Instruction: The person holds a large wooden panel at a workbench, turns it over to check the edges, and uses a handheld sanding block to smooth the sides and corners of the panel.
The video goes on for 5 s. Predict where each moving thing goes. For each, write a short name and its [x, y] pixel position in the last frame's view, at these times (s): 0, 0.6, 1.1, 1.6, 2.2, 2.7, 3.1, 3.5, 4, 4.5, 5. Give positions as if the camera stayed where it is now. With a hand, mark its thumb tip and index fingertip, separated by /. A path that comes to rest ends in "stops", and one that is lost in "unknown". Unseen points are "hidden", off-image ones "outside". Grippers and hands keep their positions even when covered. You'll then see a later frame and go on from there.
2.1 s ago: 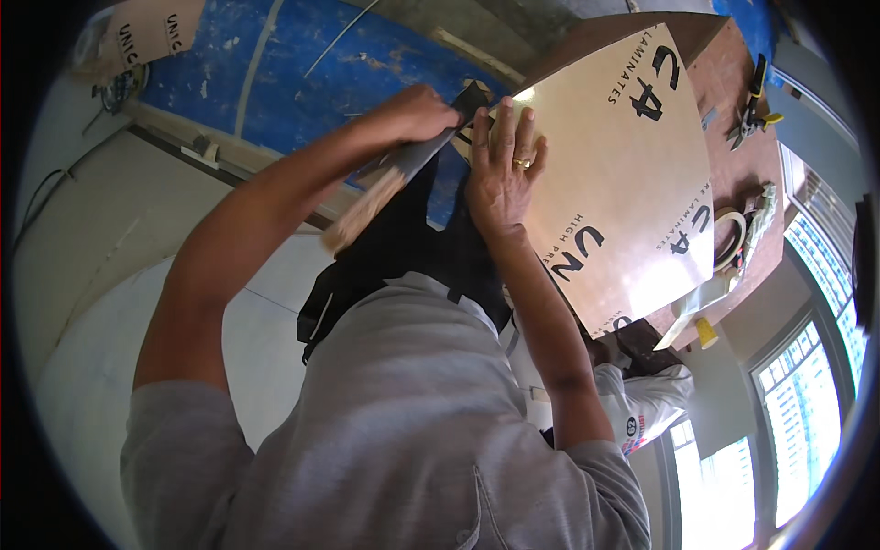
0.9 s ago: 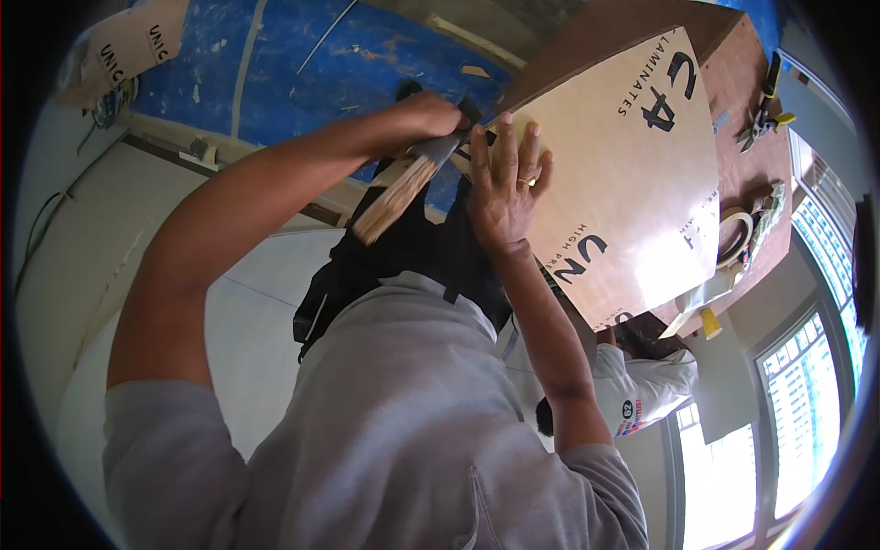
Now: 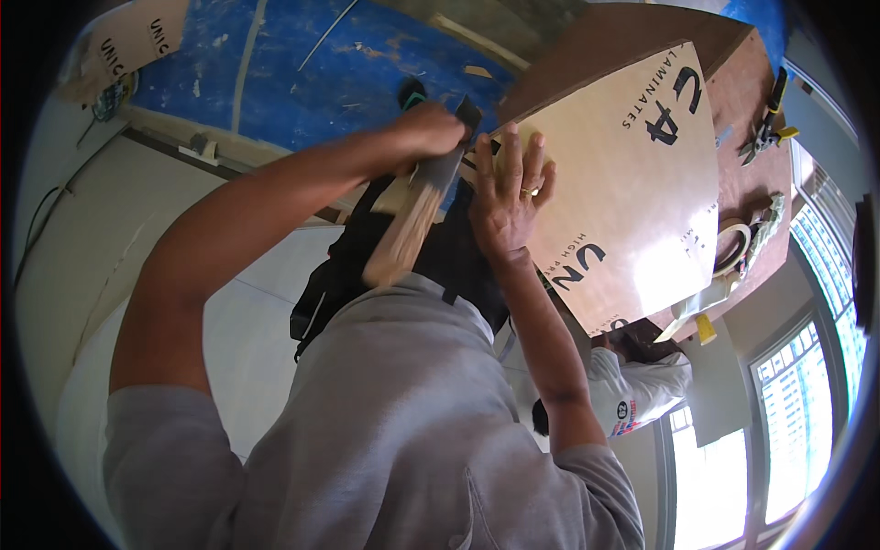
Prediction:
long wooden sanding block with dark sandpaper: [437, 172] [446, 153] [450, 150] [450, 138] [462, 140] [472, 126] [470, 88] [538, 96] [490, 115] [554, 79] [522, 86]
left hand: [458, 151]/[451, 149] [479, 124]/[464, 128] [449, 158]/[461, 135] [441, 150]/[455, 126] [465, 148]/[478, 120] [476, 131]/[487, 109] [470, 90]/[488, 71] [550, 91]/[559, 73] [474, 133]/[486, 110] [557, 86]/[558, 73] [520, 99]/[521, 74]
right hand: [493, 180]/[482, 140] [499, 177]/[485, 138] [502, 180]/[501, 142] [502, 179]/[511, 138] [501, 171]/[508, 142] [505, 169]/[508, 137] [506, 167]/[510, 136] [506, 164]/[507, 137] [488, 173]/[502, 142] [651, 161]/[694, 167] [651, 156]/[693, 162]

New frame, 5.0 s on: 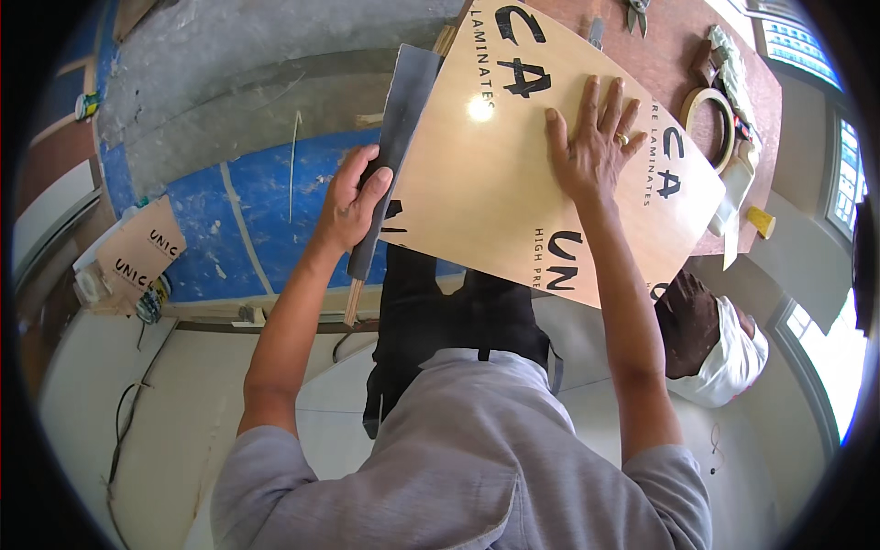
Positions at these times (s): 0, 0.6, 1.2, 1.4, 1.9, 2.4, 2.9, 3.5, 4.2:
wooden laminate panel with black lettering: [540, 161] [545, 161] [549, 160] [548, 158] hidden hidden hidden [526, 160] [508, 170]
long wooden sanding block with dark sandpaper: [389, 158] [391, 146] [410, 95] [421, 60] [383, 168] [411, 95] [405, 100] [340, 87] [361, 200]
left hand: [389, 171]/[387, 147] [394, 149]/[394, 135] [420, 85]/[417, 75] [429, 54]/[428, 48] [378, 190]/[373, 169] [417, 87]/[419, 77] [410, 99]/[408, 88] [334, 57]/[340, 55] [359, 201]/[362, 187]

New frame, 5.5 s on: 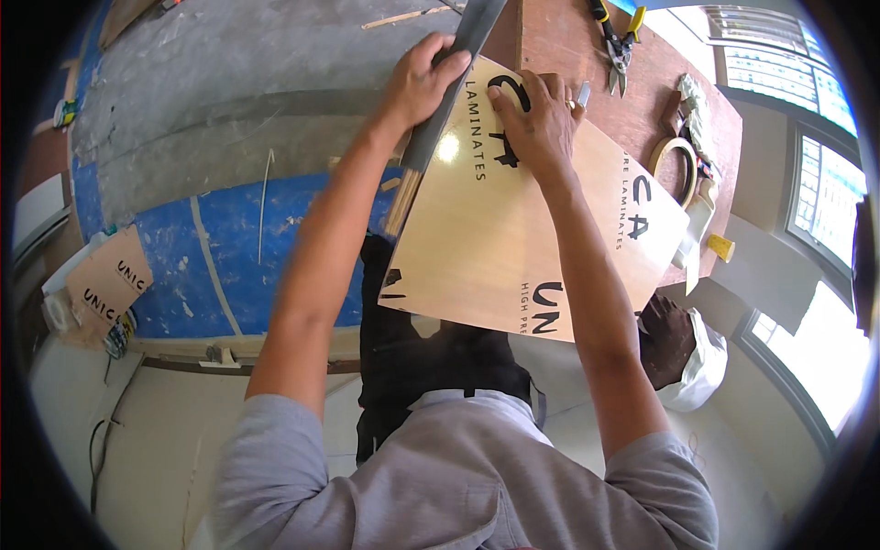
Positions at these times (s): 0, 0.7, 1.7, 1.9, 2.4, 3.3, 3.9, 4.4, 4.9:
wooden laminate panel with black lettering: [529, 213] [535, 216] [540, 216] [542, 219] [542, 219] [544, 216] [554, 220] stops
long wooden sanding block with dark sandpaper: [448, 80] [428, 125] [434, 102] [402, 181] [388, 217] [338, 218] [428, 161] [438, 105] [435, 104]
left hand: [461, 67]/[456, 60] [437, 129]/[431, 117] [442, 100]/[434, 88] [410, 184]/[404, 166] [400, 207]/[397, 192] [343, 207]/[337, 196] [444, 155]/[418, 129] [454, 92]/[430, 69] [452, 80]/[427, 59]
right hand: [492, 95]/[521, 76] [488, 96]/[519, 81] [484, 94]/[514, 79] [483, 104]/[511, 89] [482, 100]/[512, 81] [526, 47]/[517, 50] [522, 105]/[527, 86] [514, 106]/[521, 86] [512, 106]/[519, 86]

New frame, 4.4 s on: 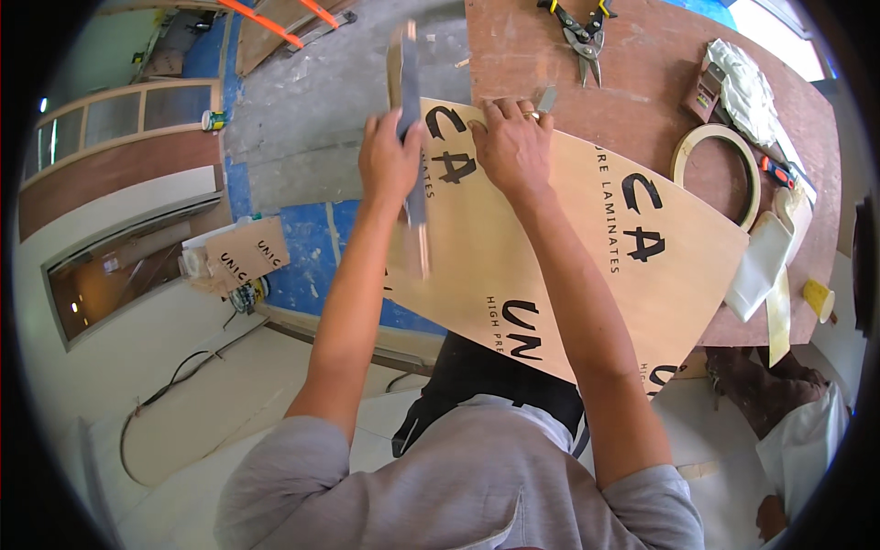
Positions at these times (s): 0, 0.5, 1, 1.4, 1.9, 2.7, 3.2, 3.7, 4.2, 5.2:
long wooden sanding block with dark sandpaper: [410, 137] [410, 137] [407, 116] [416, 127] [408, 121] [405, 122] [436, 128] [422, 130] [416, 123] [633, 105]
left hand: [418, 125]/[400, 111] [416, 116]/[398, 104] [415, 93]/[392, 84] [431, 108]/[409, 95] [420, 96]/[397, 86] [411, 93]/[391, 83] [447, 103]/[426, 91] [433, 105]/[411, 94] [422, 91]/[398, 84] [576, 114]/[573, 75]
right hand: [477, 125]/[487, 104] [475, 125]/[485, 104] [474, 121]/[484, 105] [474, 121]/[485, 106] [474, 120]/[484, 107] [471, 125]/[482, 106] [496, 130]/[492, 93] [500, 129]/[499, 91] [500, 130]/[501, 89] [478, 166]/[489, 120]

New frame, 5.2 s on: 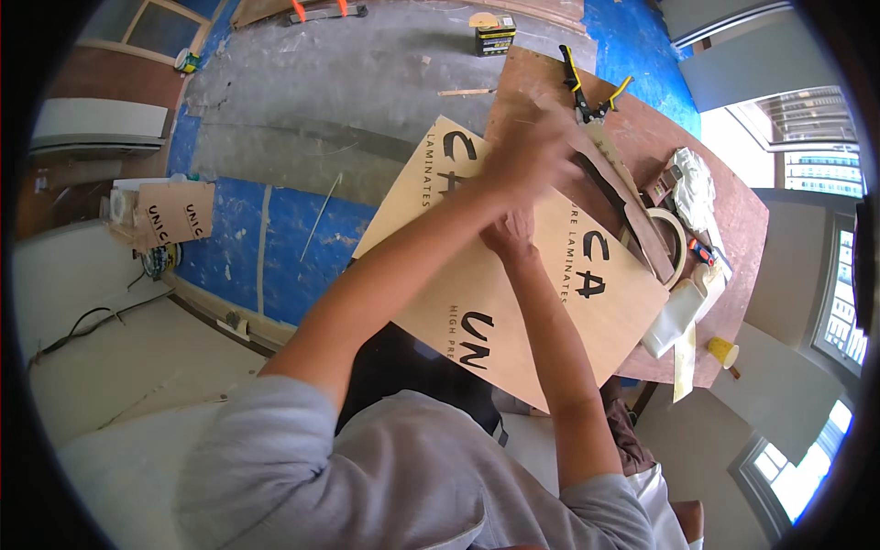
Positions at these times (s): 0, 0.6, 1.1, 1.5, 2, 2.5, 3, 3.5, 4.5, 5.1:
wooden laminate panel with black lettering: [506, 268] [490, 258] [456, 273] [451, 272] [422, 282] [420, 269] [495, 267] [510, 275] [436, 346] [420, 426]
left hand: [567, 175]/[576, 146] [383, 237]/[392, 223] [359, 287]/[361, 264] [363, 288]/[372, 274] [374, 287]/[374, 273] [363, 280]/[354, 262] [416, 232]/[403, 225] [439, 117]/[425, 106] [278, 183]/[324, 173] [292, 252]/[312, 219]
right hand: [467, 192]/[490, 157] [377, 173]/[367, 160] [454, 121]/[474, 119] [425, 154]/[430, 140] [383, 256]/[370, 248] [405, 241]/[397, 225] [462, 312]/[490, 277] [512, 381]/[533, 350] [523, 467]/[521, 451] [549, 543]/[553, 519]

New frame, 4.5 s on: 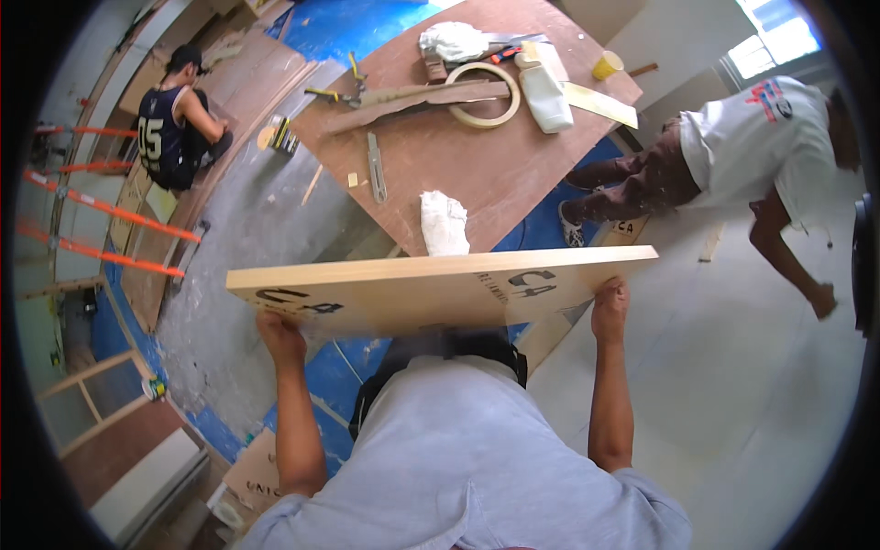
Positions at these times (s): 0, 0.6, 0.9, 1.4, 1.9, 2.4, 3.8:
wooden laminate panel with black lettering: [443, 289] [470, 320] [495, 248] [504, 199] [484, 202] [465, 183] [462, 173]
left hand: [266, 319]/[285, 294] [302, 326]/[296, 304] [302, 273]/[293, 254] [289, 251]/[293, 228] [296, 245]/[297, 223] [293, 240]/[292, 217] [277, 215]/[283, 199]
right hand: [610, 283]/[598, 280] [686, 286]/[658, 270] [689, 215]/[654, 203] [673, 165]/[641, 151] [544, 173]/[546, 177] [678, 157]/[672, 147] [544, 200]/[546, 192]

